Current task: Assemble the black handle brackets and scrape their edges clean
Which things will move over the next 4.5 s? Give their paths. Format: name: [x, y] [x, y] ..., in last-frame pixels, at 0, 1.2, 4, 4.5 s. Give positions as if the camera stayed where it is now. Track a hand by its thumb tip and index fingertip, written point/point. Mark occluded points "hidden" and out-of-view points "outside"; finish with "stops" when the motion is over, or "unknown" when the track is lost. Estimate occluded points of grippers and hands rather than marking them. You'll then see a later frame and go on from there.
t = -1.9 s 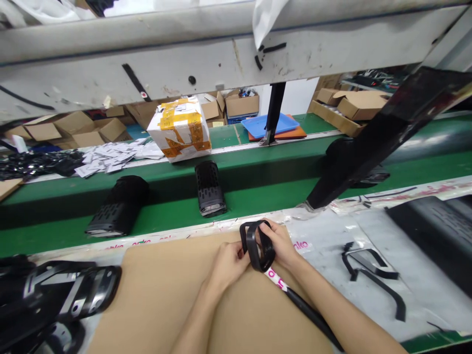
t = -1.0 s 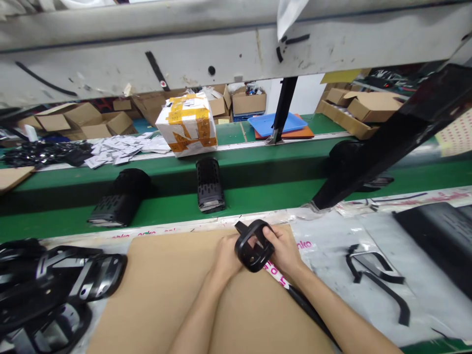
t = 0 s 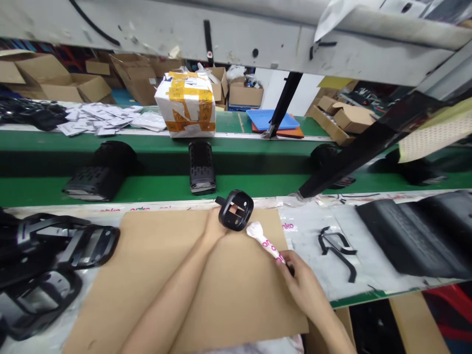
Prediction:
black handle bracket: hidden [237, 224] [222, 220] [224, 221]
hammer with white-wrapped head and black handle: [278, 258] [266, 265] [269, 270] [269, 270]
right hand: [277, 260]/[275, 262] [265, 273]/[259, 258] unknown

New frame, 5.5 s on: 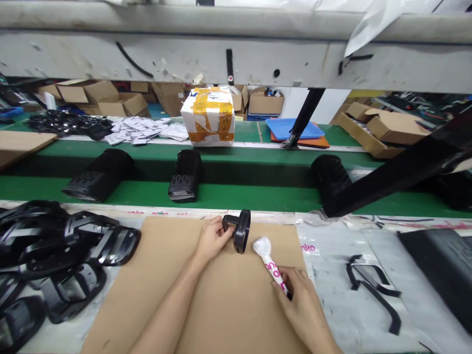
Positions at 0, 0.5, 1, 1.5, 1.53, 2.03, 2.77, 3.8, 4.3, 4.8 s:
black handle bracket: [239, 230] [241, 251] [252, 243] [248, 244] [248, 245] [245, 242] [250, 234] [250, 232] [250, 231] [234, 246]
hammer with white-wrapped head and black handle: [280, 282] [284, 275] [277, 271] [287, 267] [288, 269] [294, 278] [276, 282] [273, 286] [278, 281] [289, 267]
left hand: [231, 226]/[222, 237] [233, 249]/[221, 244] [238, 245]/[235, 229] [230, 233]/[229, 240] [230, 233]/[229, 240] [233, 234]/[228, 240] [236, 233]/[233, 238] [236, 232]/[235, 234] [235, 232]/[234, 235] [237, 230]/[234, 240]
right hand: [279, 279]/[275, 273] [263, 263]/[270, 244] [260, 241]/[266, 253] [269, 252]/[267, 241] [272, 255]/[269, 243] [294, 277]/[295, 289] [277, 293]/[273, 276] [275, 295]/[271, 280] [278, 294]/[274, 276] [294, 275]/[289, 261]

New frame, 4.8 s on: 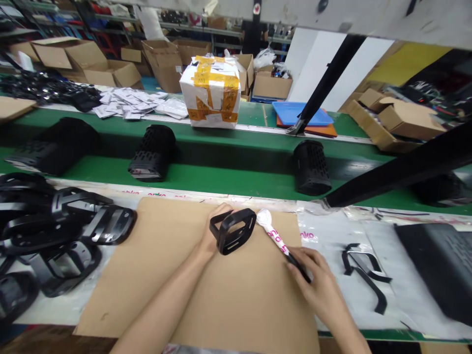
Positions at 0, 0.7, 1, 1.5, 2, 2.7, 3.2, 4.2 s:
black handle bracket: [234, 231] [242, 232] [244, 230] [256, 222] [253, 224] [254, 229] [260, 225] [263, 228]
left hand: [238, 215]/[234, 225] [241, 213]/[238, 223] [241, 214]/[233, 225] [242, 222]/[226, 230] [241, 214]/[238, 224] [241, 217]/[234, 229] [237, 211]/[241, 218] [239, 218]/[243, 224]
right hand: [292, 261]/[287, 247] [253, 220]/[244, 209] [253, 218]/[246, 207] [268, 213]/[263, 200] [266, 217]/[262, 206] [262, 216]/[258, 203] [268, 211]/[264, 201] [267, 208]/[263, 204]

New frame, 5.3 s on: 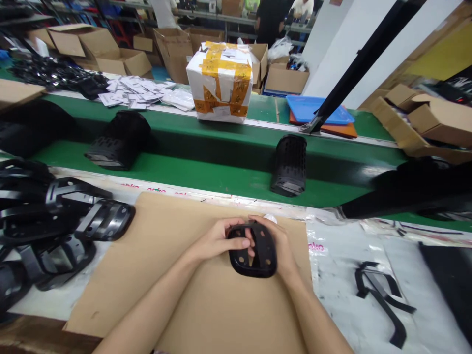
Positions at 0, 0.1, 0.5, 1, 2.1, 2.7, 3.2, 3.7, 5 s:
black handle bracket: [252, 249] [261, 246] [247, 253] [244, 253] [250, 256] [243, 249] [243, 245] [248, 245] [243, 252]
left hand: [251, 244]/[250, 239] [247, 243]/[256, 233] [235, 233]/[251, 234] [237, 223]/[246, 235] [233, 231]/[238, 233] [243, 242]/[248, 232] [245, 227]/[240, 231] [247, 229]/[240, 233] unknown
right hand: [256, 229]/[249, 218] [259, 228]/[252, 223] [253, 234]/[255, 241] [249, 233]/[250, 243] [252, 230]/[259, 244] [253, 231]/[259, 236] [255, 226]/[255, 224] [259, 226]/[252, 213] [271, 236]/[254, 236]

